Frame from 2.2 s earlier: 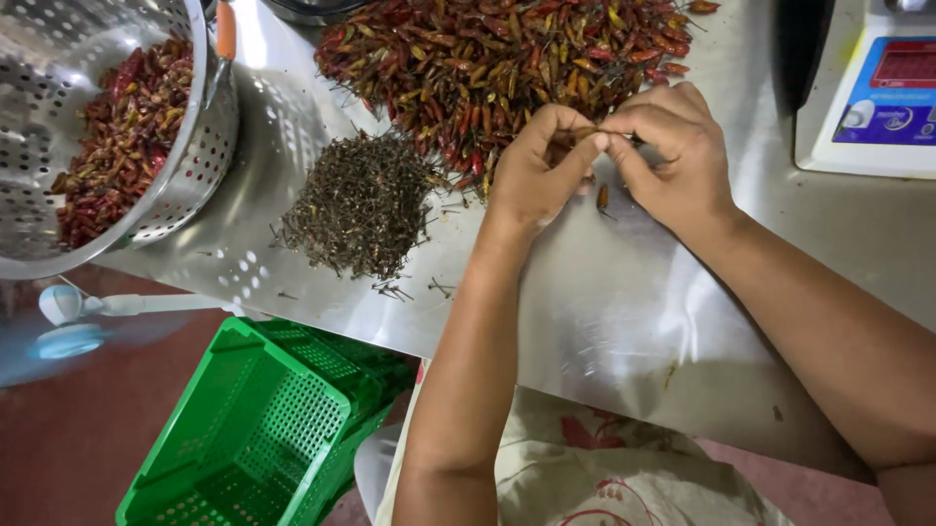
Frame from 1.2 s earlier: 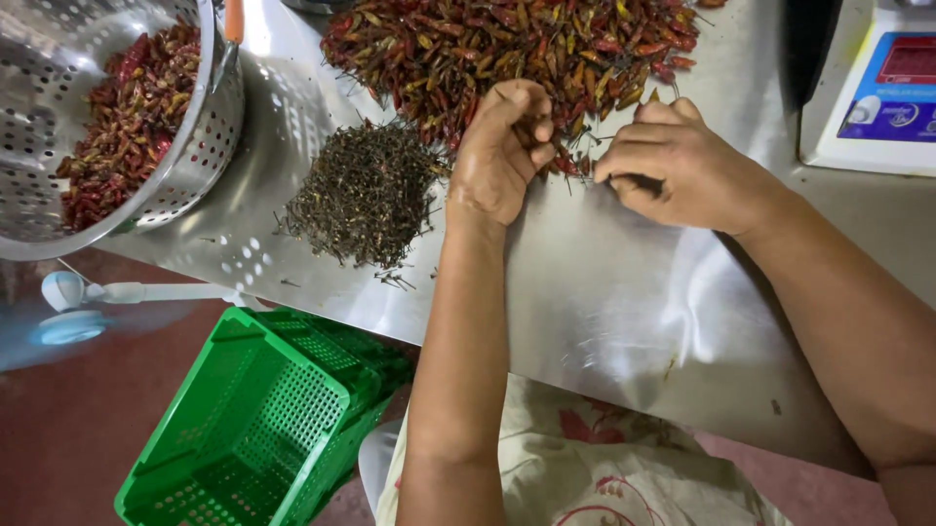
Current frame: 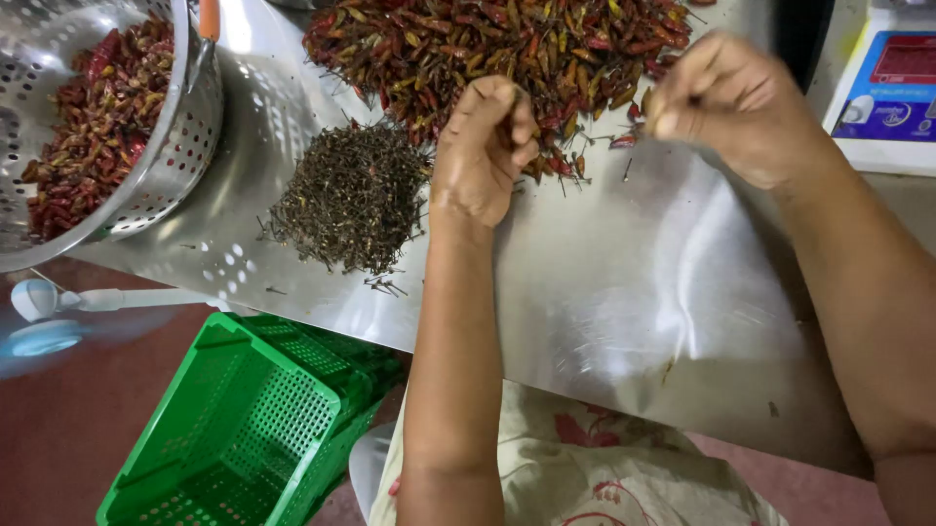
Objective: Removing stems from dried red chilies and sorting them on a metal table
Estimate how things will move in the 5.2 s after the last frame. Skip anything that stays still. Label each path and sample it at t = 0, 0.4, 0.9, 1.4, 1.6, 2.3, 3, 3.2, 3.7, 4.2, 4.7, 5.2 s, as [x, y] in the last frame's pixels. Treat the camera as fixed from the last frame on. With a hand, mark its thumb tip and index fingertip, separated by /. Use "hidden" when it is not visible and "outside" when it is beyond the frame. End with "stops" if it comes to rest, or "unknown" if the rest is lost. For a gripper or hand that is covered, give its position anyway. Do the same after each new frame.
small dark red chili: [623, 142] [620, 141] [605, 129] [613, 138] [606, 144] hidden hidden hidden hidden hidden hidden hidden
left hand: [511, 96]/[515, 102] [533, 107]/[534, 104] [593, 123]/[594, 128] [607, 146]/[601, 157] [603, 152]/[600, 162] [547, 100]/[556, 108] [597, 125]/[597, 145] [586, 136]/[596, 110] [584, 124]/[569, 81] [585, 112]/[607, 122] [614, 168]/[620, 178] [521, 97]/[538, 112]
right hand: [652, 132]/[666, 107] [627, 147]/[622, 126] [617, 108]/[623, 100] [620, 126]/[614, 133] [655, 112]/[644, 116] [612, 133]/[619, 132] [607, 115]/[614, 116] [618, 105]/[624, 107] [611, 124]/[615, 124] [620, 104]/[624, 113] [653, 114]/[653, 126] [666, 102]/[638, 89]

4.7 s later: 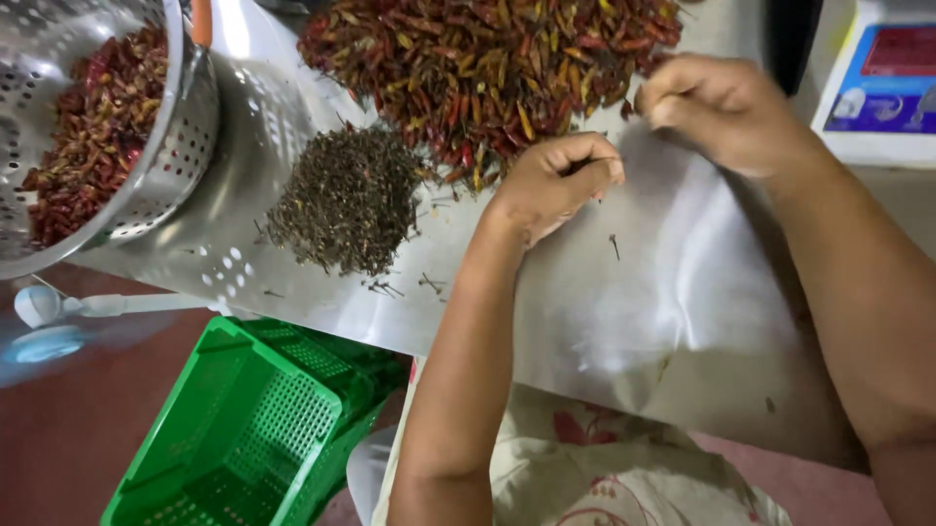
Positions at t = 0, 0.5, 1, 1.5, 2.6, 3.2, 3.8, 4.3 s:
short dark red chili: [626, 110] [626, 110] [626, 110] [626, 110] hidden [610, 132] [587, 135] hidden
handful of dried chilies: hidden [521, 136] [536, 155] [529, 152] [557, 150] [515, 150] [543, 143] [493, 141]
left hand: [612, 166]/[618, 176] [517, 97]/[534, 112] [554, 109]/[562, 115] [549, 108]/[554, 112] [580, 142]/[574, 153] [522, 99]/[525, 108] [584, 129]/[577, 140] [485, 93]/[499, 107]
right hand: [650, 112]/[650, 123] [663, 99]/[634, 87] [647, 119]/[627, 114] [640, 122]/[630, 112] [620, 137]/[627, 157] [612, 128]/[615, 119] [594, 125]/[596, 133] [592, 156]/[569, 146]

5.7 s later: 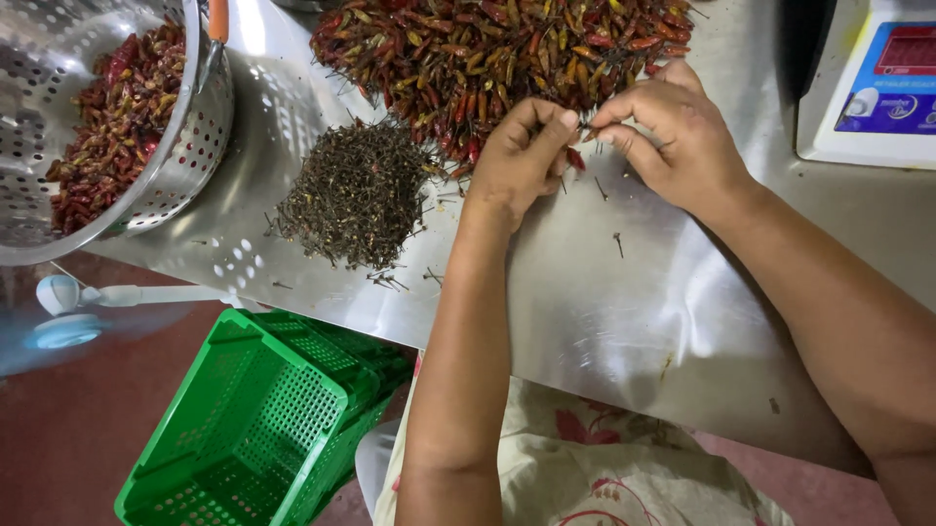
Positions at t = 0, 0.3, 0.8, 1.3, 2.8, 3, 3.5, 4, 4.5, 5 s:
handful of dried chilies: [534, 134] [548, 138] [545, 137] [505, 131] [556, 145] hidden hidden hidden hidden hidden
left hand: [570, 115]/[563, 132] [591, 130]/[581, 131] [587, 136]/[581, 134] [499, 75]/[515, 99] [592, 144]/[588, 148] [548, 105]/[542, 99] [104, 8]/outside [540, 47]/[547, 56] [518, 98]/[533, 82] [537, 95]/[554, 84]
right hand: [602, 127]/[597, 123] [601, 122]/[602, 97] [601, 116]/[601, 135] [585, 156]/[570, 134] [616, 103]/[615, 107] [603, 116]/[606, 114] [613, 106]/[605, 90] [587, 143]/[589, 135] [561, 180]/[554, 152] [597, 121]/[588, 129]

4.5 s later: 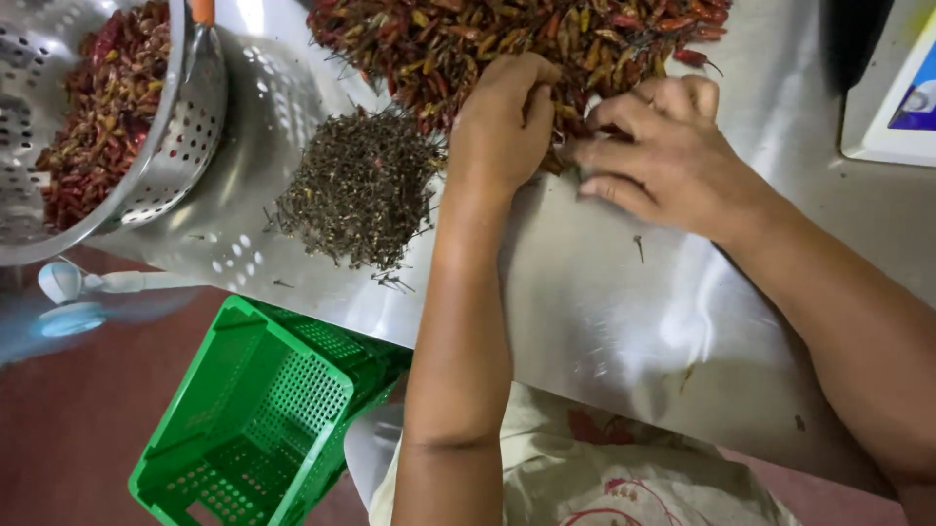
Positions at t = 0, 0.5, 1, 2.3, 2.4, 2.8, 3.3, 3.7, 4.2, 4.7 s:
left hand: [537, 93]/[554, 76] [558, 91]/[578, 79] [584, 132]/[604, 108] [611, 105]/[611, 102] [623, 114]/[615, 103] [611, 112]/[621, 99] [620, 111]/[628, 108] [621, 118]/[624, 107] [637, 113]/[629, 101] [545, 70]/[557, 69]
right hand: [582, 183]/[576, 153] [624, 119]/[613, 128] [647, 104]/[637, 93] [628, 108]/[625, 89] [633, 106]/[629, 90] [635, 102]/[638, 90] [629, 109]/[635, 107] [637, 108]/[641, 107] [652, 86]/[656, 99] [639, 145]/[633, 128]

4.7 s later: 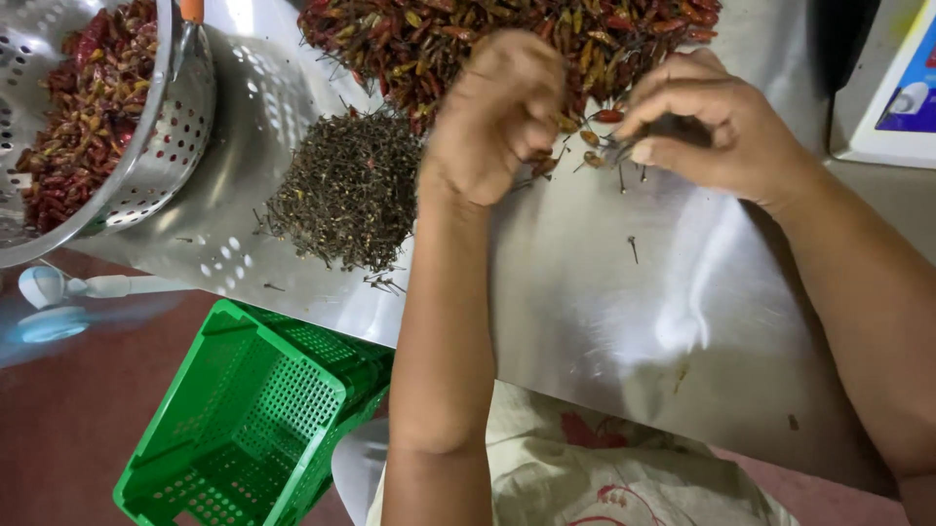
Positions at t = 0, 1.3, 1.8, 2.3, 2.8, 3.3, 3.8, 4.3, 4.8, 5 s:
small red chili: [608, 115] [630, 110] hidden hidden hidden hidden hidden hidden hidden hidden
left hand: [535, 68]/[547, 68] [632, 122]/[620, 118] [517, 54]/[533, 61] [525, 45]/[531, 62] [616, 104]/[601, 129] [609, 113]/[605, 114] [576, 125]/[575, 125] [560, 61]/[546, 89] [615, 110]/[596, 124] [603, 107]/[589, 122]
right hand: [628, 145]/[622, 127] [635, 95]/[637, 91] [608, 120]/[601, 96] [603, 139]/[594, 142] [625, 101]/[620, 101] [618, 106]/[627, 113] [625, 128]/[638, 135] [611, 134]/[608, 138] [613, 108]/[627, 107] [610, 112]/[619, 114]

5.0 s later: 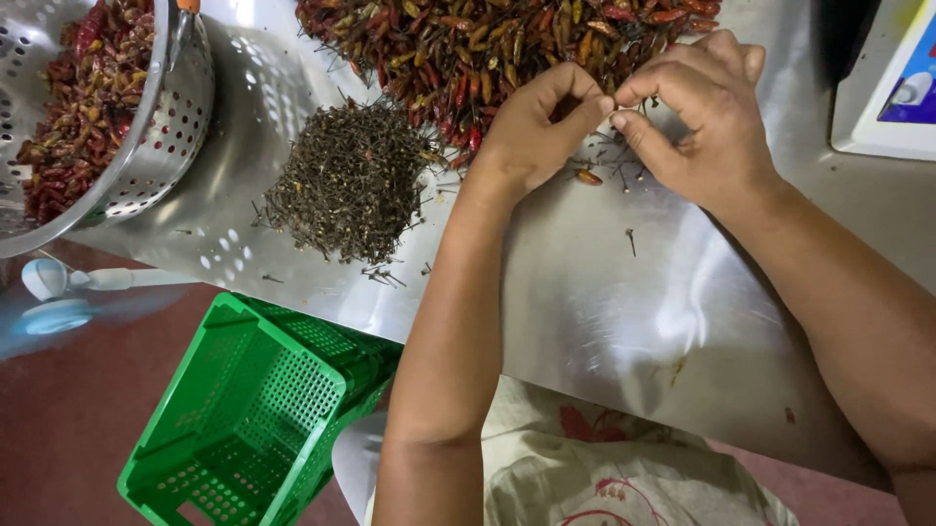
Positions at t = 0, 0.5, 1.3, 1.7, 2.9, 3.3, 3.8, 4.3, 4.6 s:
left hand: [607, 103]/[593, 117] [599, 103]/[590, 113] [515, 34]/[528, 60] [633, 91]/[640, 107] [598, 115]/[605, 118] [614, 112]/[606, 123] [650, 114]/[631, 132] [652, 130]/[649, 138] [634, 140]/[625, 146]
right hand: [614, 108]/[623, 109] [605, 120]/[621, 114] [607, 160]/[608, 155] [642, 88]/[650, 85] [662, 145]/[658, 137] [650, 131]/[647, 133] [648, 91]/[658, 90] [658, 102]/[660, 96] [651, 78]/[652, 89]

